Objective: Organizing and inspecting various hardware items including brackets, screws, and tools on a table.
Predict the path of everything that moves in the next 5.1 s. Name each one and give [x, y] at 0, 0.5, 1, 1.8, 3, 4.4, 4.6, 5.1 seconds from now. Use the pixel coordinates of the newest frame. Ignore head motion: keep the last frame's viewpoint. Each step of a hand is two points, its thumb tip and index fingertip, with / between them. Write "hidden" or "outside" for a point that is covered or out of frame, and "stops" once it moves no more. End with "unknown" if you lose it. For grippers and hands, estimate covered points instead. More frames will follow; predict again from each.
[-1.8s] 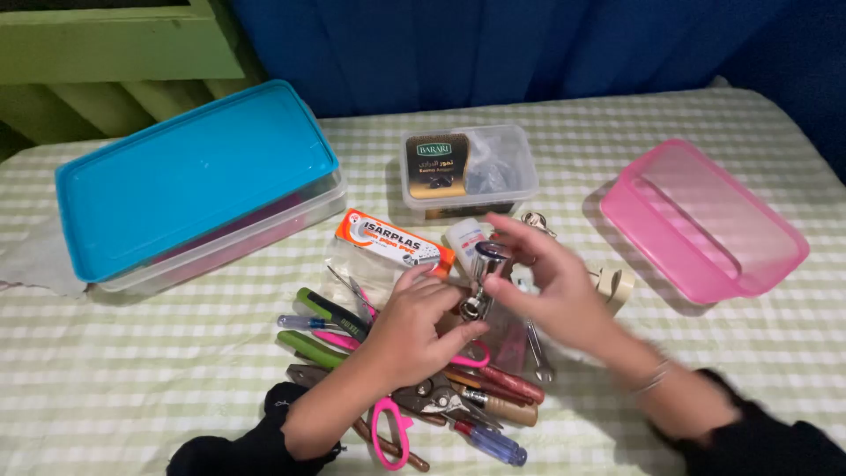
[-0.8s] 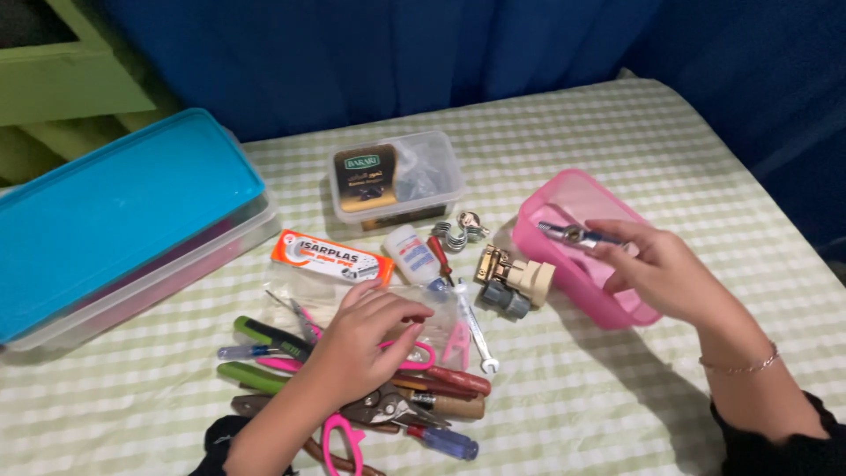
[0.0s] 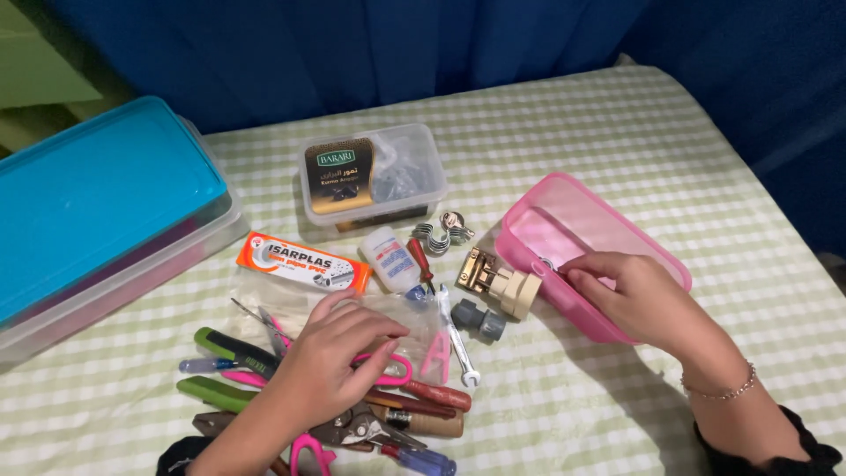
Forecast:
chrome valve fitting: [550, 267] hidden hidden [534, 301] stops
bunch of metal pipe brackets: [438, 238] [438, 238] [421, 231] [389, 303] [369, 316] [387, 306] stops
left hand: [392, 347]/[397, 335] [386, 343]/[384, 338] [370, 343]/[367, 312] [358, 342]/[348, 299] [351, 334]/[351, 306] [361, 332]/[353, 299] [359, 337]/[357, 301] [354, 327]/[348, 300]
right hand: [578, 277]/[568, 270] [489, 266]/[478, 232] [414, 265]/[422, 251] [378, 318]/[368, 286] [371, 333]/[368, 306] [389, 311]/[381, 289] stops

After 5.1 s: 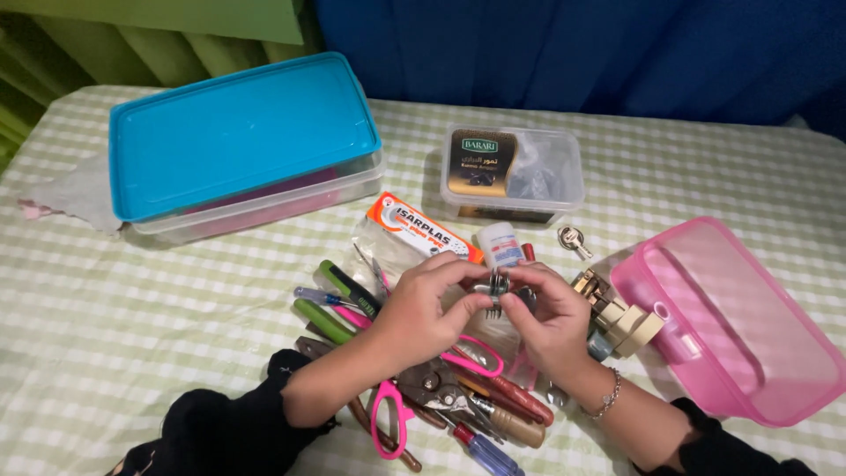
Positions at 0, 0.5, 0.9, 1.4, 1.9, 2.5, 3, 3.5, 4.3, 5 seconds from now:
bunch of metal pipe brackets: [496, 292] [496, 294] [495, 290] [498, 287] [501, 283] [491, 285] [491, 284] [492, 283] [485, 292] [481, 281]
left hand: [485, 300]/[484, 274] [486, 303]/[486, 279] [484, 295]/[487, 271] [485, 297]/[483, 273] [484, 296]/[483, 272] [477, 290]/[479, 270] [474, 292]/[473, 270] [479, 286]/[484, 267] [499, 322]/[495, 276] [472, 288]/[479, 264]
right hand: [505, 298]/[508, 273] [508, 299]/[508, 275] [507, 293]/[506, 272] [507, 297]/[509, 276] [510, 293]/[509, 269] [506, 294]/[506, 270] [498, 299]/[508, 278] [506, 291]/[508, 278] [529, 280]/[549, 245] [498, 348]/[482, 318]

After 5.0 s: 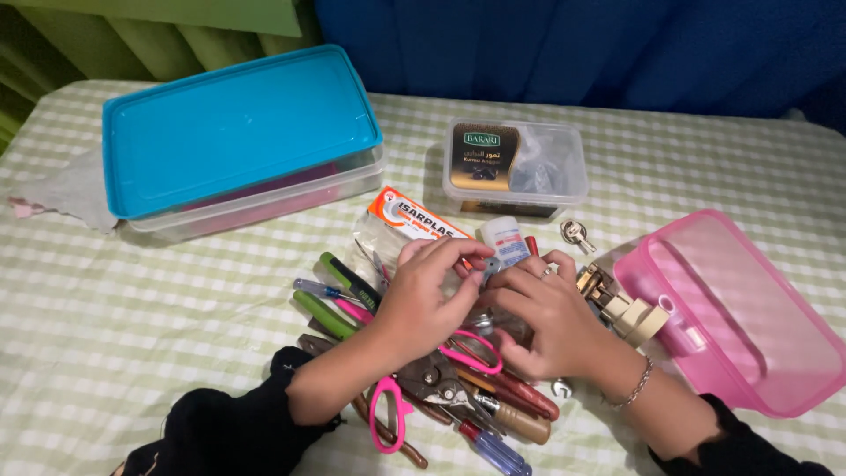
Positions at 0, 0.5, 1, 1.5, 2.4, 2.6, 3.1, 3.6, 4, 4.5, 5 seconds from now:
bunch of metal pipe brackets: [488, 271] [507, 275] [508, 263] [515, 263] [512, 265] [508, 274] [509, 268] [494, 269] [500, 269] [507, 267] [498, 264]
left hand: [479, 278]/[486, 254] [494, 291]/[505, 251] [490, 277]/[491, 250] [485, 275]/[495, 249] [497, 292]/[490, 229] [492, 287]/[491, 231] [491, 281]/[490, 241] [477, 262]/[481, 239] [481, 264]/[477, 237] [492, 284]/[494, 248] [477, 274]/[487, 230]
right hand: [505, 338]/[489, 308] [525, 287]/[518, 268] [535, 279]/[533, 270] [537, 287]/[537, 265] [535, 283]/[536, 263] [529, 285]/[533, 255] [531, 284]/[534, 257] [523, 291]/[526, 264] [519, 299]/[524, 271] [523, 282]/[519, 254] [521, 289]/[526, 267]

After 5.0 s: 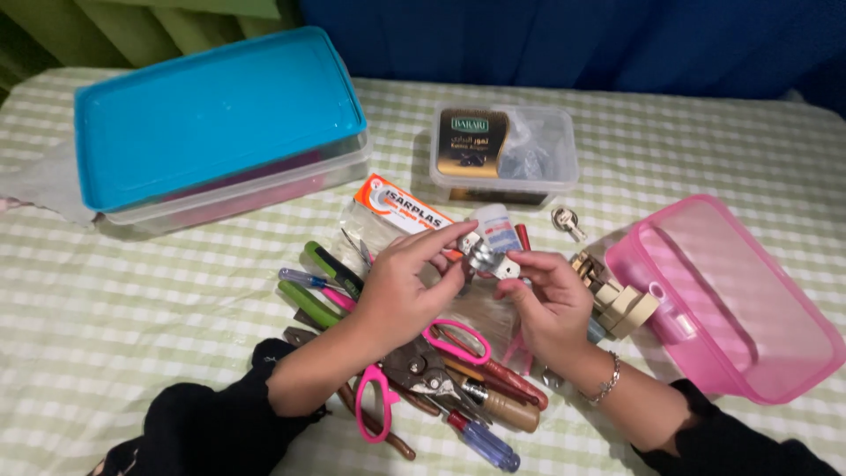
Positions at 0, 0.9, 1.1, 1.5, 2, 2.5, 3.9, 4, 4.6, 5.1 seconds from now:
bunch of metal pipe brackets: [485, 257] [494, 263] [487, 267] [469, 266] [488, 265] [487, 266] [492, 277] [498, 278] [492, 266] [491, 262]
left hand: [462, 267]/[472, 223] [463, 262]/[475, 241] [460, 259]/[474, 245] [451, 246]/[467, 234] [468, 271]/[478, 245] [465, 266]/[463, 262] [464, 272]/[484, 247] [460, 277]/[483, 248] [460, 260]/[477, 242] [460, 259]/[476, 238]
right hand: [510, 282]/[515, 259] [515, 265]/[511, 249] [513, 270]/[506, 257] [493, 288]/[488, 269] [508, 276]/[501, 247] [503, 292]/[494, 267] [506, 300]/[522, 273] [510, 299]/[531, 272] [526, 281]/[530, 265] [526, 272]/[525, 257]

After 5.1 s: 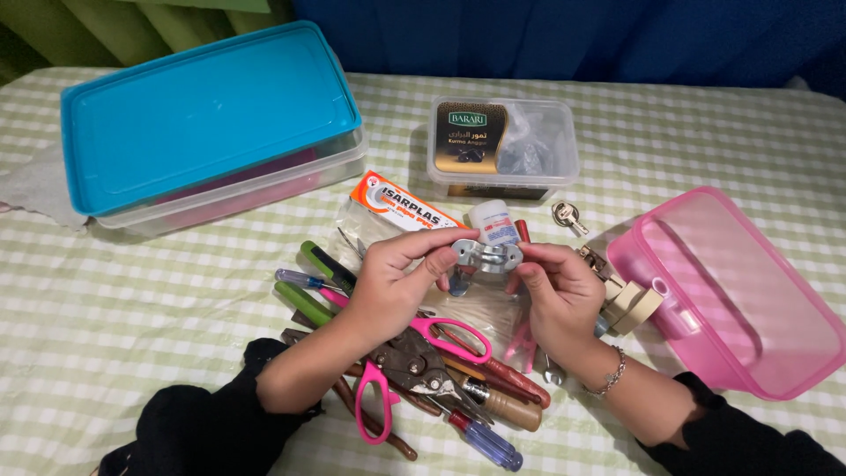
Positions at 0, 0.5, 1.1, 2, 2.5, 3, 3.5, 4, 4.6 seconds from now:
left hand: [455, 254]/[472, 233] [456, 260]/[472, 239] [451, 262]/[474, 238] [465, 269]/[472, 245] [451, 247]/[469, 232] [459, 267]/[476, 228] [463, 258]/[469, 232] [463, 259]/[471, 227] [467, 268]/[476, 231]
right hand: [524, 266]/[522, 251] [511, 268]/[507, 247] [515, 281]/[517, 258] [518, 257]/[510, 238] [514, 266]/[511, 245] [519, 259]/[512, 237] [510, 264]/[511, 241] [502, 272]/[508, 236] [509, 267]/[509, 238]

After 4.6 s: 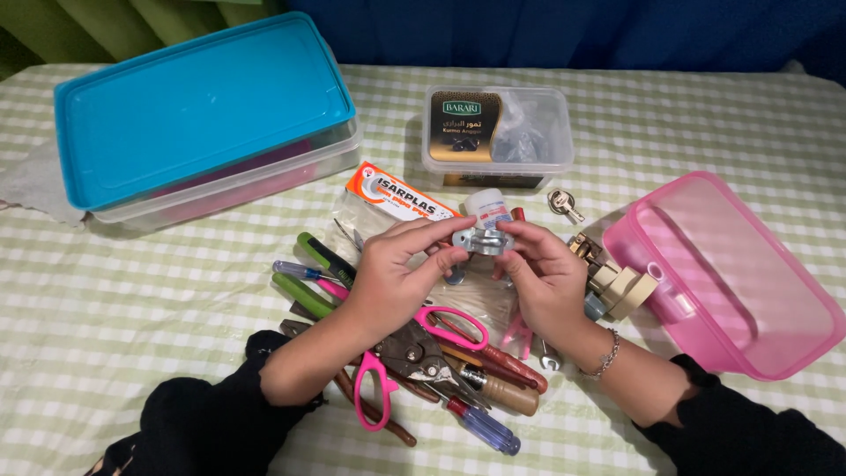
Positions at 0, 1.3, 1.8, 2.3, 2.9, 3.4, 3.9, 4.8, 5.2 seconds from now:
left hand: [462, 256]/[470, 219] [455, 255]/[463, 235] [459, 257]/[463, 230] [457, 257]/[463, 232] [456, 258]/[462, 231] [459, 260]/[462, 229] stops

